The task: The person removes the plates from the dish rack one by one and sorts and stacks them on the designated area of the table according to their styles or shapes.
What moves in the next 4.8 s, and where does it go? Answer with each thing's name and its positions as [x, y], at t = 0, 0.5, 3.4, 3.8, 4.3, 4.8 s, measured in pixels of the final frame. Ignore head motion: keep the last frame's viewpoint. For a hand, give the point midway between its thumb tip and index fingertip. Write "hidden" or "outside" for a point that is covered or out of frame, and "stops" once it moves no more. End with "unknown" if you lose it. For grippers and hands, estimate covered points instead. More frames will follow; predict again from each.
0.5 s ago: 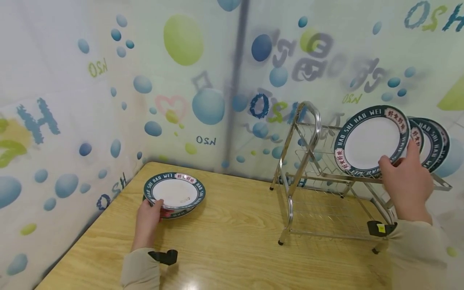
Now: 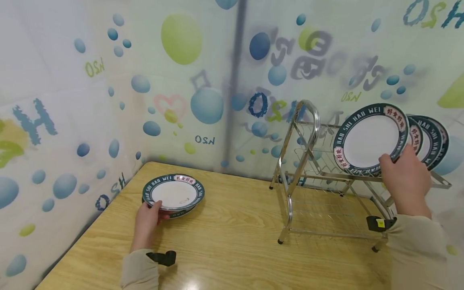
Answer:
white plate with green lettered rim: [370, 140] [372, 140] [389, 143] [380, 149] [365, 158] [349, 164]
left hand: [153, 200] [151, 204] [150, 202] [150, 198] [174, 196] [181, 191]
right hand: [391, 156] [390, 159] [406, 169] [394, 177] [380, 184] [366, 191]

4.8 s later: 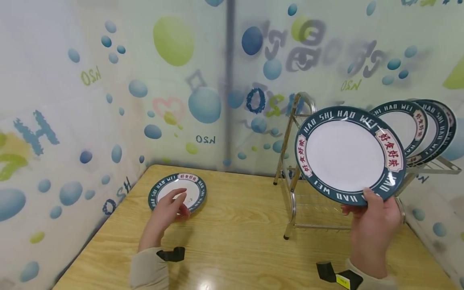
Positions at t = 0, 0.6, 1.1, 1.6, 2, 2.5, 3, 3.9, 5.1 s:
white plate with green lettered rim: [347, 155] [335, 156] [323, 157] [310, 158] [300, 159] [281, 164] [269, 168] [256, 173] [233, 180]
left hand: [182, 191] [183, 186] [193, 185] [201, 182] [206, 181] [215, 181] [220, 182] [219, 182] [194, 177]
right hand: [366, 182] [352, 183] [341, 184] [329, 182] [321, 184] [303, 186] [290, 188] [278, 189] [271, 186]

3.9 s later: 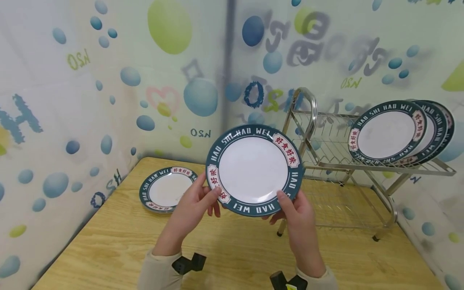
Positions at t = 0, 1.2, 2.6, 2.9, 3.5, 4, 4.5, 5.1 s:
white plate with green lettered rim: [254, 170] [230, 176] [184, 164] [178, 168] [172, 175] [170, 178] stops
left hand: [216, 179] [189, 173] [151, 168] [145, 173] [142, 180] [140, 183] [139, 186] [139, 187]
right hand: [276, 187] [269, 184] [290, 179] [290, 179] [295, 177] [315, 176] [336, 176] [368, 183]

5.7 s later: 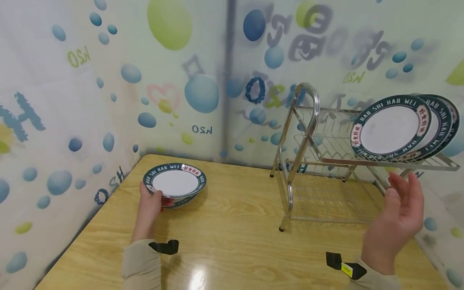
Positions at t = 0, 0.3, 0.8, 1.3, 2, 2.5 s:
right hand: [400, 181] [411, 171] [431, 157] [428, 144] [417, 136] [414, 136]

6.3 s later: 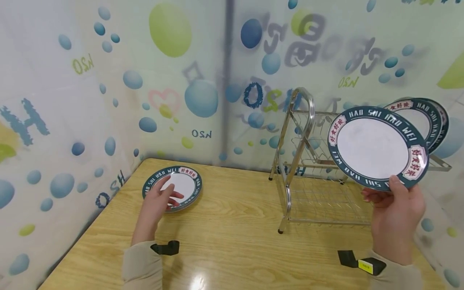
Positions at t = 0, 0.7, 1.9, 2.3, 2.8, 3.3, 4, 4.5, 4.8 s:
smaller white plate with green lettered rim: [375, 148] [359, 158] [325, 160] [311, 162] [294, 166] [277, 171] [262, 179] [255, 181] [251, 181]
left hand: [167, 179] [173, 177] [187, 176] [198, 175] [204, 176] [209, 171] [222, 176] [227, 183] [222, 181]
right hand: [393, 170] [378, 183] [345, 183] [331, 183] [314, 184] [298, 186] [283, 189] [276, 192] [278, 186]

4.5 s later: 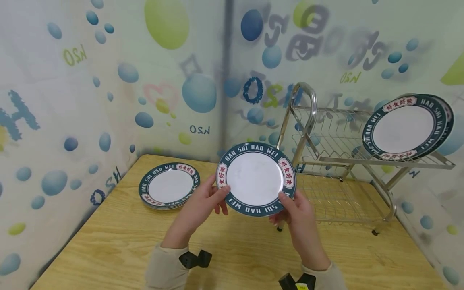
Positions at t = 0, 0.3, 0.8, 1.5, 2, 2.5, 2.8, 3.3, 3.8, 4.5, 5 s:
smaller white plate with green lettered rim: [255, 179] [251, 179] [243, 184] [239, 183] [233, 180] [232, 184] [231, 186] [233, 188] [233, 193] [230, 195] [228, 198]
left hand: [226, 181] [221, 178] [213, 178] [209, 176] [206, 178] [208, 181] [208, 185] [211, 192] [210, 196] [208, 198] [208, 199]
right hand: [276, 190] [279, 184] [279, 184] [278, 184] [289, 180] [313, 177] [310, 177] [331, 176] [353, 177] [376, 178] [390, 183]

